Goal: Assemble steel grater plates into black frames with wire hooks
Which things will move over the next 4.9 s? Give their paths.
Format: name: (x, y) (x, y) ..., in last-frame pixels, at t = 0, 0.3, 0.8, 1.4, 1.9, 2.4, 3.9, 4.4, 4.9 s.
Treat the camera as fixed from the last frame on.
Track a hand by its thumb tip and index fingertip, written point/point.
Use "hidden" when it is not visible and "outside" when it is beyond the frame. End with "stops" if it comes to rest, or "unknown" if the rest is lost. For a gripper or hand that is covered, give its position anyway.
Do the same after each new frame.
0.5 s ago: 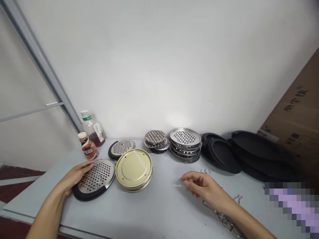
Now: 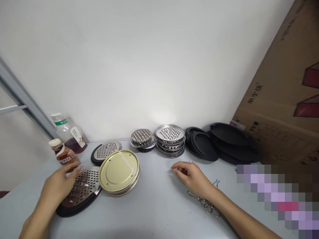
gold metal base plate: (119, 171) (119, 171) (119, 171) (157, 180) (167, 191) stops
small spiked steel disc: (141, 135) (141, 135) (141, 135) (141, 135) (141, 135) (143, 135) (168, 177) (167, 186) (166, 186)
right hand: (175, 169)/(172, 171) (177, 169)/(172, 171) (175, 171)/(171, 171) (180, 162)/(173, 160) (177, 170)/(172, 167) (177, 171)/(171, 168) (176, 169)/(173, 166) (178, 177)/(173, 173) (176, 176)/(172, 169)

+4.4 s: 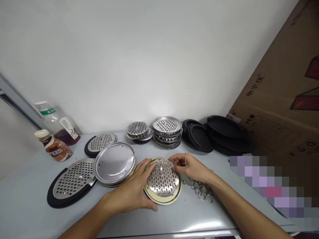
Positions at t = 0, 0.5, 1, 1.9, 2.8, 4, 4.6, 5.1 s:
small spiked steel disc: (162, 177) (162, 176) (162, 178) (164, 180) (164, 179) (169, 184) stops
left hand: (156, 212)/(156, 163) (157, 210)/(156, 164) (157, 210)/(158, 168) (161, 185)/(159, 157) (145, 171)/(156, 169) (164, 136)/(159, 127) (163, 132)/(160, 132) (166, 126)/(163, 126)
right hand: (173, 168)/(168, 164) (172, 166)/(168, 161) (172, 167)/(167, 161) (177, 162)/(170, 162) (175, 163)/(169, 163) (175, 163)/(169, 164) (178, 157)/(172, 156) (177, 159)/(170, 158)

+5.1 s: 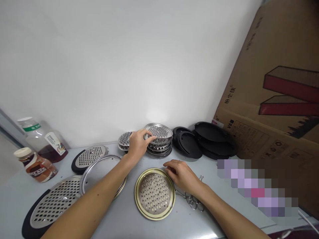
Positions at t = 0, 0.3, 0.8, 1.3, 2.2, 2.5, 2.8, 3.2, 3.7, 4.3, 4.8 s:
perforated steel grater lid: (159, 131) (164, 129) (155, 176) (156, 189) (155, 191) (154, 192) (156, 192) (157, 192) (157, 191) (157, 192) (155, 195)
left hand: (156, 136)/(153, 136) (153, 139)/(149, 138) (138, 176)/(138, 192) (140, 187)/(134, 209) (153, 207)/(150, 190) (154, 211)/(157, 182) (156, 224)/(156, 183) (153, 223)/(156, 184) (156, 218)/(158, 186) (156, 216)/(158, 185) (155, 219)/(158, 187)
right hand: (168, 168)/(162, 167) (175, 155)/(177, 144) (170, 168)/(167, 159) (169, 182)/(166, 172) (167, 198)/(163, 170) (163, 220)/(158, 180) (166, 226)/(159, 179) (167, 226)/(161, 181) (167, 224)/(162, 181) (167, 222)/(162, 181) (196, 139)/(194, 138)

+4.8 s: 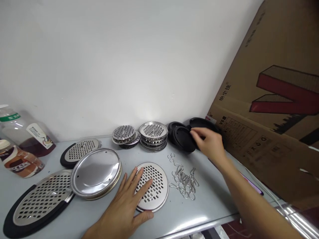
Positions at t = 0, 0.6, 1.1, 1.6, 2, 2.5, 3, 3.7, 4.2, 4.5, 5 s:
perforated steel grater lid: (151, 187) (151, 187) (151, 187) (147, 185) (150, 187) (149, 184) (147, 183) (145, 182) (150, 166) hidden hidden
black plastic frame: (204, 126) (203, 123) (176, 157) (165, 171) (160, 178) (156, 180) (151, 182) (150, 180) (151, 171) (151, 169) (148, 180)
left hand: (148, 210)/(152, 180) (148, 215)/(152, 181) (146, 213)/(149, 182) (145, 209)/(146, 180) (147, 212)/(148, 180) (151, 203)/(153, 178) (152, 204)/(151, 176) (143, 204)/(148, 178) (135, 173)/(140, 156) (137, 161)/(138, 147) (137, 166)/(141, 157)
right hand: (191, 134)/(189, 132) (207, 115)/(209, 116) (184, 141)/(181, 136) (172, 155)/(170, 152) (166, 163)/(163, 163) (166, 166)/(160, 167) (168, 169)/(160, 175) (156, 203)/(153, 180) (166, 175)/(160, 164) (167, 158)/(161, 157) (161, 168)/(164, 175)

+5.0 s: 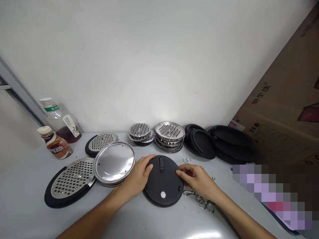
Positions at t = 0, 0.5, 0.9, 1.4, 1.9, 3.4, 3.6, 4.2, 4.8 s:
black plastic frame: (163, 180) (163, 186) (163, 189) stops
wire hook: hidden hidden hidden hidden (195, 173) (195, 170) (196, 169) (194, 168) (168, 154)
small wire ring: hidden hidden hidden hidden hidden (189, 165) (189, 164) (190, 165) (160, 156)
left hand: (152, 164)/(156, 155) (151, 169)/(157, 161) (149, 172)/(158, 164) (150, 172)/(158, 164) (172, 175)/(179, 169) (191, 171)/(190, 166) (191, 170)/(190, 164) (194, 169)/(193, 165) (160, 161)/(160, 154)
right hand: (177, 170)/(179, 178) (176, 175)/(175, 176) (196, 163)/(191, 163) (201, 176)/(192, 169) (201, 177)/(193, 170) (203, 177)/(198, 176) (204, 174)/(198, 173) (201, 170)/(196, 172) (172, 156)/(169, 155)

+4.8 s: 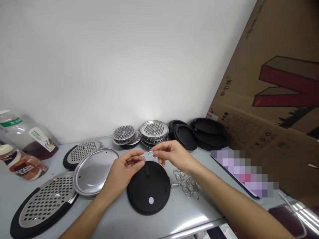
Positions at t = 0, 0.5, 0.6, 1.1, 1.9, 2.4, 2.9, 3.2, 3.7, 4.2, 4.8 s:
wire hook: (151, 153) (150, 164) (150, 163) (148, 171) (149, 172) (148, 173) (148, 171) (147, 171) (147, 172) (147, 171) (154, 174)
small wire ring: (145, 157) (147, 166) (148, 165) (146, 171) (146, 171) (145, 172) (145, 170) (145, 170) (146, 171) (145, 169) (151, 172)
left hand: (144, 161)/(145, 155) (146, 168)/(147, 164) (146, 170)/(148, 165) (149, 175)/(151, 168) (148, 171)/(150, 167) (146, 170)/(149, 168) (145, 169)/(150, 167) (145, 169)/(150, 167) (147, 170)/(151, 168) (141, 164)/(145, 160) (147, 170)/(152, 168)
right hand: (154, 155)/(152, 154) (154, 162)/(151, 161) (154, 162)/(151, 162) (151, 172)/(150, 173) (150, 172)/(148, 171) (148, 175)/(147, 182) (149, 172)/(147, 180) (149, 173)/(146, 181) (147, 174)/(154, 187) (148, 171)/(153, 184) (152, 162)/(151, 175)

